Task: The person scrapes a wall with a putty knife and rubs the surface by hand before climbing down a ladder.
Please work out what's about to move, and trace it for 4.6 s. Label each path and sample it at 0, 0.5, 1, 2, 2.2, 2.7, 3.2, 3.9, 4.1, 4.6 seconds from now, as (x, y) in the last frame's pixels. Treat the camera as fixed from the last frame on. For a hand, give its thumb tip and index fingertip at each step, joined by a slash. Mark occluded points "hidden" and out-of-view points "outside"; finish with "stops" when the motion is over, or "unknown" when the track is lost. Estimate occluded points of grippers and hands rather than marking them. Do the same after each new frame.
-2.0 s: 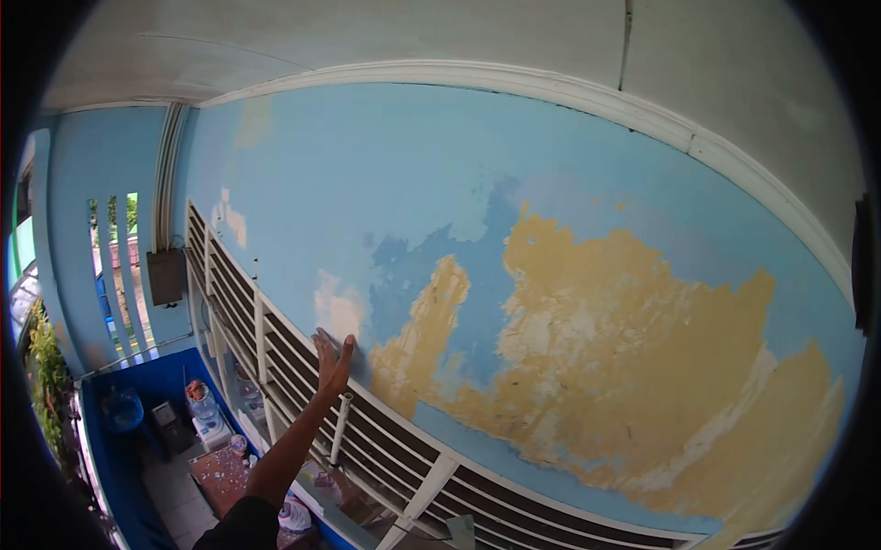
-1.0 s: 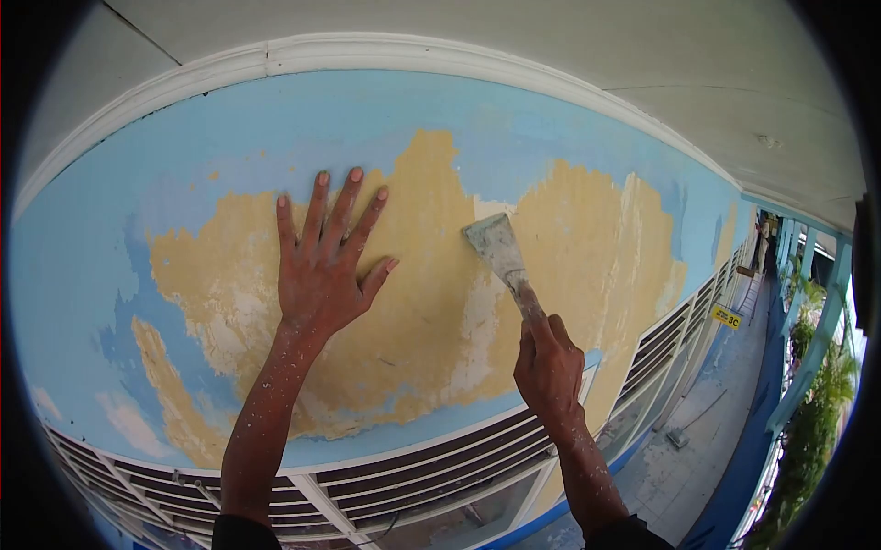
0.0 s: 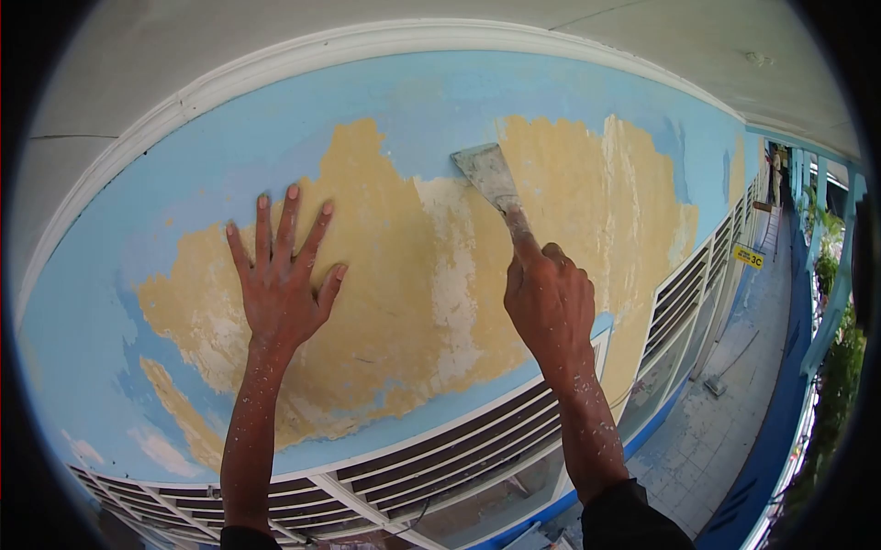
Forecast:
metal putty knife: (505, 201) (551, 191) (567, 172) (538, 227) (467, 279) (257, 448) (240, 446) (249, 462) (246, 456) (249, 463)
right hand: (519, 278)/(521, 226) (566, 233)/(566, 198) (586, 210)/(584, 187) (555, 288)/(552, 249) (490, 342)/(487, 312) (280, 479)/(267, 454) (256, 475)/(246, 451) (260, 490)/(250, 467) stops

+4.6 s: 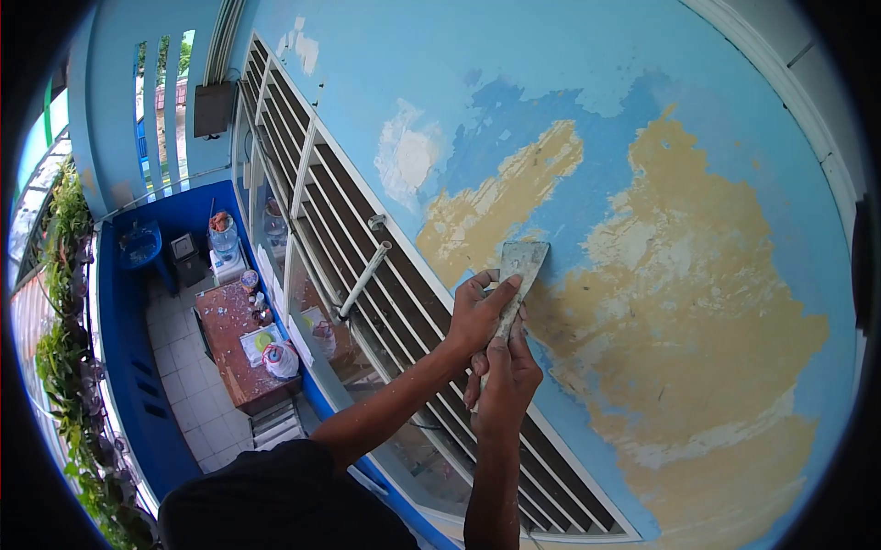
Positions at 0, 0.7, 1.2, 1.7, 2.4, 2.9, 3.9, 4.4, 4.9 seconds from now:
metal putty knife: (509, 304) (507, 301) (507, 300) (488, 312) (524, 332) (548, 333) (553, 317) (530, 299) (459, 368)
left hand: (517, 278)/(516, 285) (514, 272)/(512, 280) (510, 270)/(512, 277) (494, 289)/(490, 294) (537, 318)/(528, 320) (556, 317)/(548, 320) (562, 301)/(555, 304) (537, 275)/(531, 282) (535, 212)/(507, 177)
right hand: (499, 340)/(502, 312) (497, 334)/(502, 306) (494, 333)/(499, 305) (478, 353)/(469, 336) (506, 382)/(514, 363) (529, 386)/(539, 362) (531, 373)/(541, 350) (515, 346)/(529, 320) (459, 403)/(459, 400)

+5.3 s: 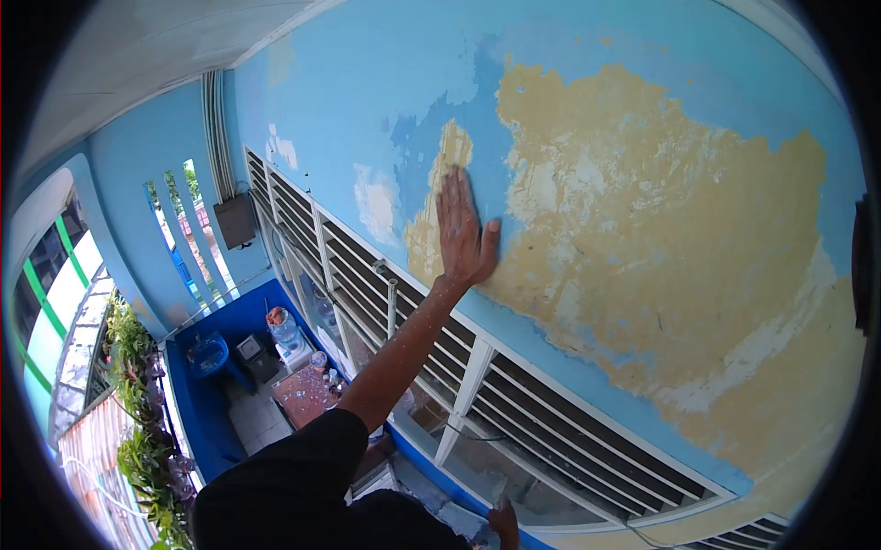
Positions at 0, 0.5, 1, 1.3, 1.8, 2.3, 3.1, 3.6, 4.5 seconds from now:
metal putty knife: (501, 498) (455, 499) (414, 497) (414, 493) (406, 494) (406, 496) (438, 510) (442, 515) hidden
left hand: (498, 224)/(459, 179) (423, 517)/(416, 493) (432, 526)/(421, 508) (436, 523)/(420, 508) (436, 524)/(421, 512) (425, 529)/(405, 513) (396, 543)/(377, 534) (398, 547)/(382, 536) outside
right hand: (489, 509)/(496, 499) (438, 528)/(442, 522) (425, 535)/(433, 528) (424, 536)/(431, 528) (420, 539)/(425, 529) (413, 538)/(416, 528) (430, 545)/(435, 535) (432, 538)/(439, 533) (434, 538)/(438, 532)

